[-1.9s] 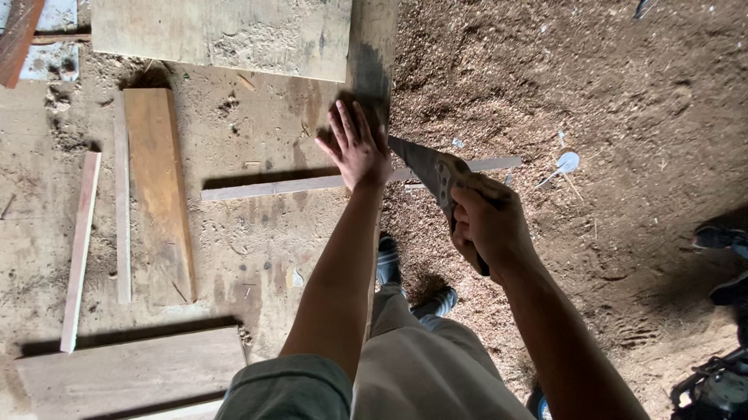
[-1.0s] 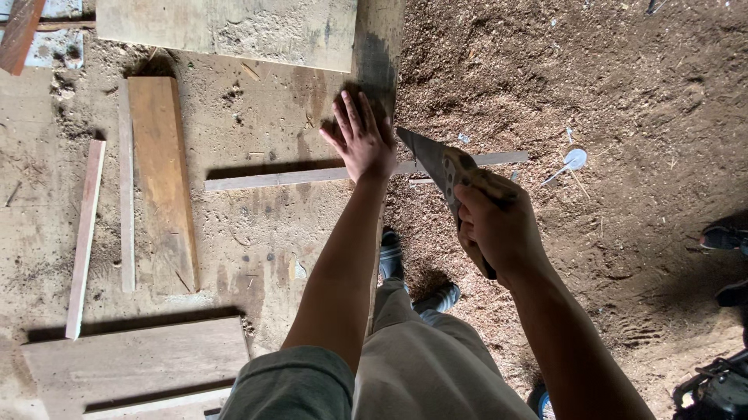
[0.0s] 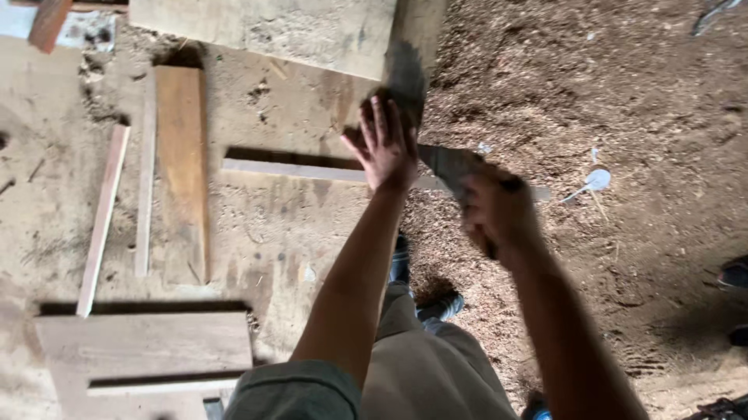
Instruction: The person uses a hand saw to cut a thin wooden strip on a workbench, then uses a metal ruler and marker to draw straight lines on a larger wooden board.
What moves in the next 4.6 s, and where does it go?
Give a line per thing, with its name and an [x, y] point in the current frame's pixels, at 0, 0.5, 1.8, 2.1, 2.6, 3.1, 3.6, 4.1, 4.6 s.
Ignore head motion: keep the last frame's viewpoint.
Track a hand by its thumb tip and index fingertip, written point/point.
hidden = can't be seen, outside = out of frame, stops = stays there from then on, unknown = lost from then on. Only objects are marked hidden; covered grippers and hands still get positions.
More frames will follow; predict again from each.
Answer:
hand saw: [458, 177] [484, 202] [455, 178] [452, 174] [456, 175] [453, 170] [467, 175] [472, 192] [495, 195]
left hand: [410, 127]/[388, 98] [411, 129]/[391, 102] [411, 132]/[394, 102] [408, 130]/[392, 102] [409, 135]/[392, 106] [411, 138]/[395, 111] [417, 141]/[405, 108] [411, 140]/[400, 109] [413, 134]/[402, 102]
right hand: [474, 182]/[468, 181] [505, 218]/[507, 226] [470, 183]/[462, 179] [457, 180]/[456, 189] [467, 179]/[460, 182] [466, 181]/[466, 194] [478, 189]/[477, 208] [487, 207]/[483, 210] [501, 215]/[488, 232]

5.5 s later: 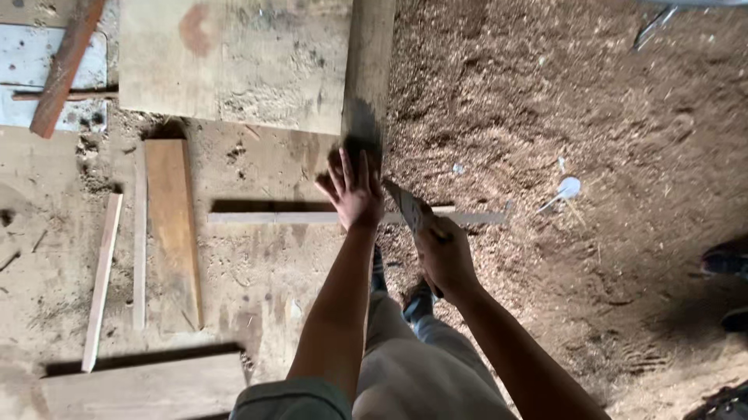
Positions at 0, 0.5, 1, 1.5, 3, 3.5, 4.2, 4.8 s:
hand saw: [413, 212] [408, 223] [398, 223] [405, 219] [416, 242] [408, 239] [404, 242] [407, 246]
long thin wooden strip: [358, 218] [353, 221] [345, 227] [349, 222] [344, 226] stops
right hand: [419, 227]/[421, 240] [410, 242]/[412, 251] [398, 244]/[401, 251] [410, 234]/[416, 242] [427, 264]/[436, 274] [415, 264]/[424, 271] [409, 266]/[419, 275] [414, 271]/[422, 279]

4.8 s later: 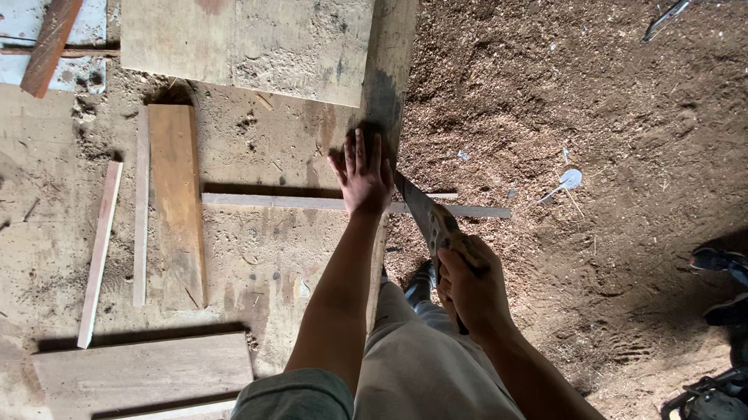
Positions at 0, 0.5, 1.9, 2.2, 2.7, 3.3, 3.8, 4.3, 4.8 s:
hand saw: [435, 226] [405, 201] [421, 192] [421, 189] [416, 214] [419, 223] [417, 227] [414, 251] [415, 246]
left hand: [385, 159]/[376, 132] [380, 161]/[372, 133] [386, 158]/[377, 131] [387, 158]/[379, 132] [387, 160]/[376, 135] [391, 167]/[384, 144] [382, 166]/[379, 136] [381, 167]/[376, 137] [401, 199]/[394, 191]
right hand: [441, 253]/[450, 260] [405, 209]/[412, 214] [431, 180]/[437, 189] [434, 178]/[426, 178] [418, 240]/[424, 241] [415, 265]/[421, 261] [407, 268]/[410, 267] [407, 306]/[424, 297] [411, 297]/[416, 294]

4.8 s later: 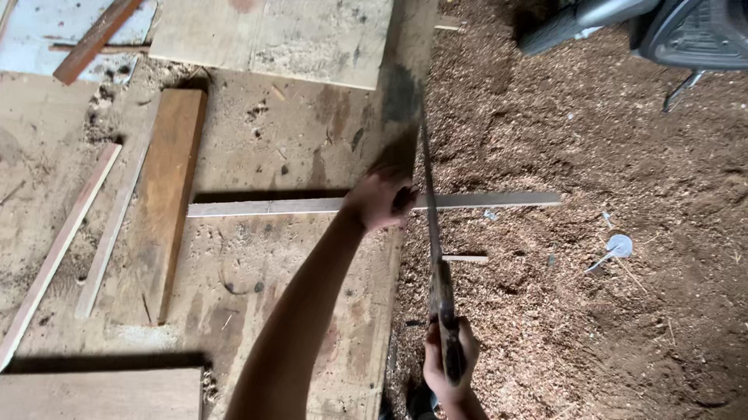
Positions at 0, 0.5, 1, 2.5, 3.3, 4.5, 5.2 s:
hand saw: [438, 257] [439, 254] [435, 244] [440, 236] [436, 239] [439, 239] [438, 252]
left hand: [420, 200]/[411, 194] [402, 177]/[399, 182] [394, 185]/[402, 179] [421, 194]/[416, 195] stops
right hand: [434, 331]/[441, 325] [430, 338]/[461, 320] [426, 326]/[443, 313] [433, 306]/[438, 310] [426, 311]/[440, 297] [432, 312]/[445, 299] [432, 315]/[447, 302]

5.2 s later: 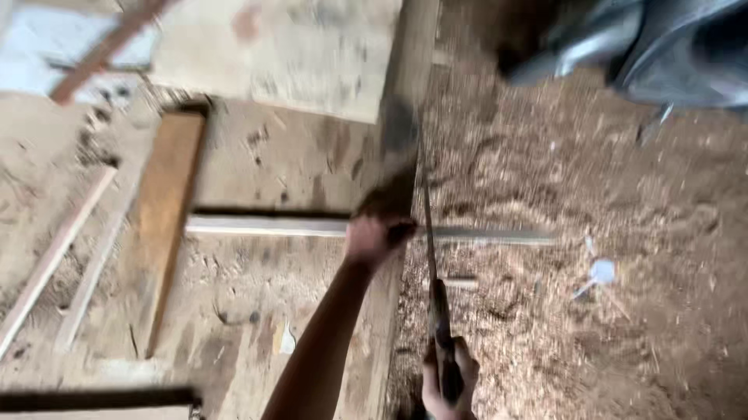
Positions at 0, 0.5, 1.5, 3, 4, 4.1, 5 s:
hand saw: [436, 280] [437, 249] [443, 243] [477, 220] [453, 229] [454, 227] [453, 237]
right hand: [430, 344]/[446, 331] [428, 309]/[434, 303] [437, 314]/[447, 299] [486, 278]/[492, 291] [448, 275]/[452, 278] [451, 273]/[456, 277] [450, 285]/[457, 287]

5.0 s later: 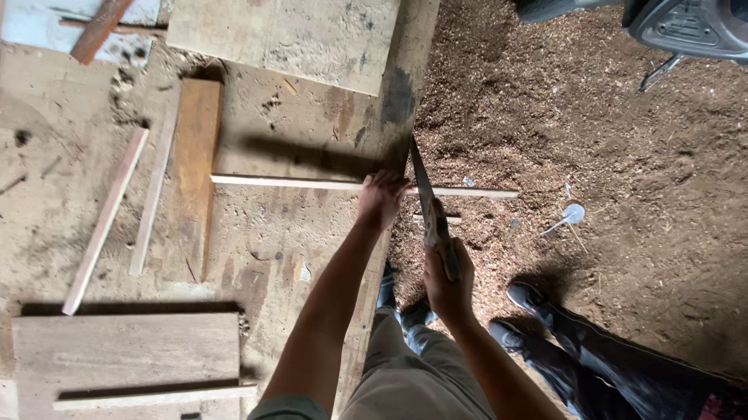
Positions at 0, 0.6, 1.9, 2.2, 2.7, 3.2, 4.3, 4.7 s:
hand saw: [432, 211] [433, 209] [430, 187] [425, 179] [424, 195] [430, 182] [421, 178] [449, 175]
left hand: [408, 185]/[411, 181] [405, 183]/[403, 173] [398, 144]/[361, 117] [393, 141]/[357, 116] [396, 145]/[359, 118] stops
right hand: [426, 247]/[431, 248] [428, 236]/[431, 241] [432, 190]/[434, 193] [431, 175]/[426, 181] [426, 210]/[426, 214] [438, 186]/[431, 188] [423, 186]/[422, 188] [462, 171]/[474, 178]

